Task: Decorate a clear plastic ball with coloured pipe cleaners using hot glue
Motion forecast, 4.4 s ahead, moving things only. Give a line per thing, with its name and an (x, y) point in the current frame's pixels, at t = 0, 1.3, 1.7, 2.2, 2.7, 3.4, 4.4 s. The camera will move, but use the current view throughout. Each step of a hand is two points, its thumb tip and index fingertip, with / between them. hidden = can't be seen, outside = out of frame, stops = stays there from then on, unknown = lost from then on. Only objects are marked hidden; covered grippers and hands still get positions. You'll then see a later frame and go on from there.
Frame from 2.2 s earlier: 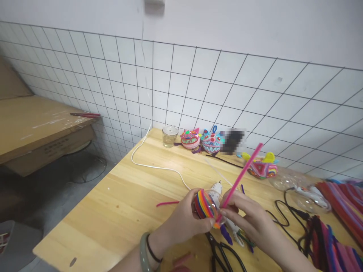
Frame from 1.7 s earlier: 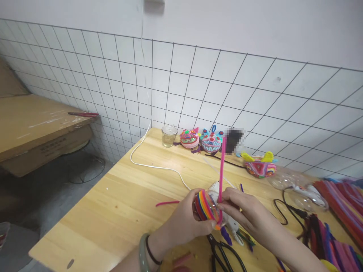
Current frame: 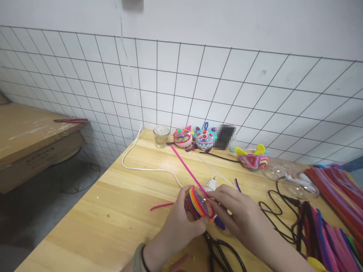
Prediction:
long pink pipe cleaner: (191, 174) (182, 174) (181, 175) (179, 175) (181, 174) (175, 189) (179, 194)
left hand: (209, 218)/(199, 190) (210, 210)/(193, 188) (209, 209)/(192, 188) (207, 208)/(192, 186) (207, 210)/(194, 186) (194, 191)/(190, 190) (197, 193)/(188, 191)
right hand: (212, 202)/(203, 200) (212, 209)/(199, 194) (211, 209)/(199, 194) (212, 211)/(200, 195) (213, 210)/(202, 194) (212, 215)/(198, 201) (212, 210)/(202, 195)

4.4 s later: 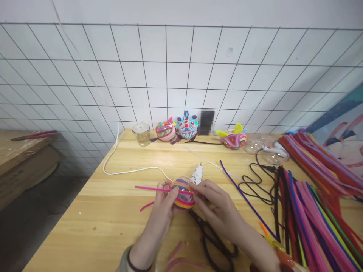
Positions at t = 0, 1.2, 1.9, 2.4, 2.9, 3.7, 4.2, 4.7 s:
clear plastic ball with rainbow stripes: (183, 193) (183, 191) (182, 189) (174, 183) (178, 186) (178, 187) (173, 185) (173, 184)
long pink pipe cleaner: (163, 190) (163, 167) (163, 164) (151, 159) (160, 162) (189, 229) (162, 221) (185, 223)
white hot glue gun: (197, 175) (197, 175) (197, 175) (197, 175) (197, 175) (197, 175) (197, 175) (201, 185)
left hand: (179, 185)/(173, 184) (181, 187)/(177, 181) (188, 197)/(177, 179) (178, 192)/(170, 173) (186, 196)/(169, 175) (187, 198)/(167, 176) (183, 195)/(161, 174) (182, 197)/(161, 173)
right hand: (196, 197)/(185, 186) (194, 203)/(189, 197) (201, 200)/(192, 195) (224, 191)/(219, 188) (198, 196)/(188, 184) (202, 234)/(186, 220) (212, 197)/(209, 187) (215, 199)/(205, 184)

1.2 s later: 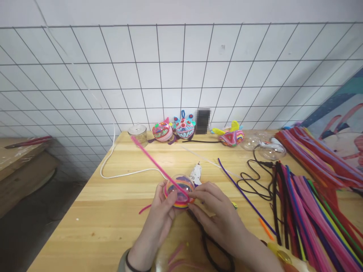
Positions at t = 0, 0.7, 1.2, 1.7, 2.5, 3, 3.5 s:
clear plastic ball with rainbow stripes: (180, 192) (179, 189) (171, 184) (175, 187) (175, 188) (171, 186) (170, 185)
long pink pipe cleaner: (160, 168) (160, 165) (146, 161) (157, 164) (186, 231) (161, 223) (184, 224)
white hot glue gun: (196, 175) (196, 175) (196, 175) (196, 175) (196, 175) (196, 175) (200, 184)
left hand: (178, 188)/(175, 182) (186, 198)/(175, 179) (175, 193)/(167, 175) (183, 197)/(166, 177) (185, 199)/(164, 178) (181, 196)/(158, 176) (180, 198)/(158, 174)
right hand: (192, 204)/(186, 198) (198, 200)/(189, 195) (222, 190)/(218, 186) (195, 197)/(184, 185) (199, 235)/(183, 222) (211, 196)/(208, 186) (214, 198)/(203, 183)

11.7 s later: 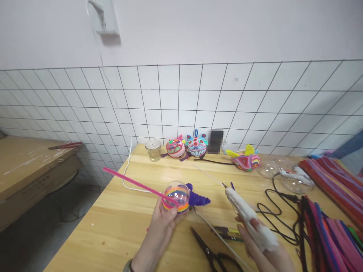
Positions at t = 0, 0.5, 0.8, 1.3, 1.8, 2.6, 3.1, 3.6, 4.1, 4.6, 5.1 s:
clear plastic ball with rainbow stripes: (177, 197) (177, 199) (183, 205) (189, 215) (193, 221) (194, 220) (194, 220) (191, 219) (190, 220) (191, 218) (189, 217)
long pink pipe cleaner: (141, 186) (142, 187) (161, 183) (180, 177) (190, 176) (193, 178) (193, 178) stops
white hot glue gun: hidden (218, 209) (218, 237) stops
left hand: (178, 206)/(173, 190) (179, 206)/(173, 190) (187, 213)/(181, 193) (195, 221)/(189, 203) (197, 227)/(191, 207) (197, 227)/(196, 209) (194, 222)/(197, 208) (199, 231)/(197, 209) (199, 231)/(198, 209) (199, 233)/(189, 198) (196, 227)/(186, 195)

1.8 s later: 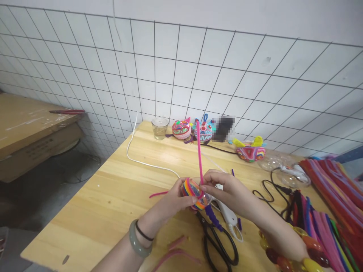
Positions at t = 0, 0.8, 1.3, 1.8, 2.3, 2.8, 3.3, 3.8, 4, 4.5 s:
left hand: (200, 199)/(194, 183) (200, 199)/(199, 185) (198, 195)/(200, 184) (202, 203)/(201, 185) (203, 202)/(201, 186) (202, 204)/(191, 176) (199, 199)/(188, 173) (199, 200)/(190, 174) (199, 201)/(190, 174) (201, 201)/(195, 178)
right hand: (201, 185)/(203, 193) (201, 190)/(205, 194) (201, 190)/(206, 195) (202, 191)/(204, 195) (201, 192)/(205, 196) (201, 193)/(204, 196) (197, 191)/(203, 197) stops

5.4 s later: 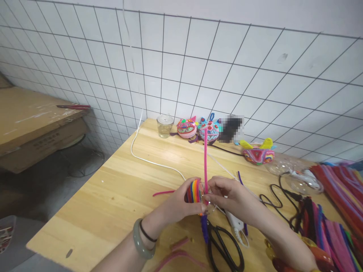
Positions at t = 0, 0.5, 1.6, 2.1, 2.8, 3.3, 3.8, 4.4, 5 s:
clear plastic ball with rainbow stripes: (197, 195) (197, 194) (197, 192) (197, 190) (195, 187) (201, 187) (206, 187) (215, 185) (219, 184)
long pink pipe cleaner: (205, 162) (204, 162) (195, 163) (188, 160) (185, 161) (187, 161) (185, 165) (200, 156) (216, 151)
left hand: (209, 208)/(204, 185) (209, 209)/(205, 186) (208, 202)/(203, 184) (208, 196)/(198, 177) (206, 190)/(193, 174) (210, 200)/(196, 172) (209, 201)/(197, 174) (203, 191)/(195, 175) (188, 177)/(183, 174)
right hand: (202, 195)/(206, 200) (202, 196)/(208, 201) (206, 191)/(203, 199) (207, 189)/(200, 186) (209, 193)/(196, 180) (215, 196)/(204, 179) (210, 198)/(211, 178) (216, 198)/(223, 175) (222, 198)/(229, 173)

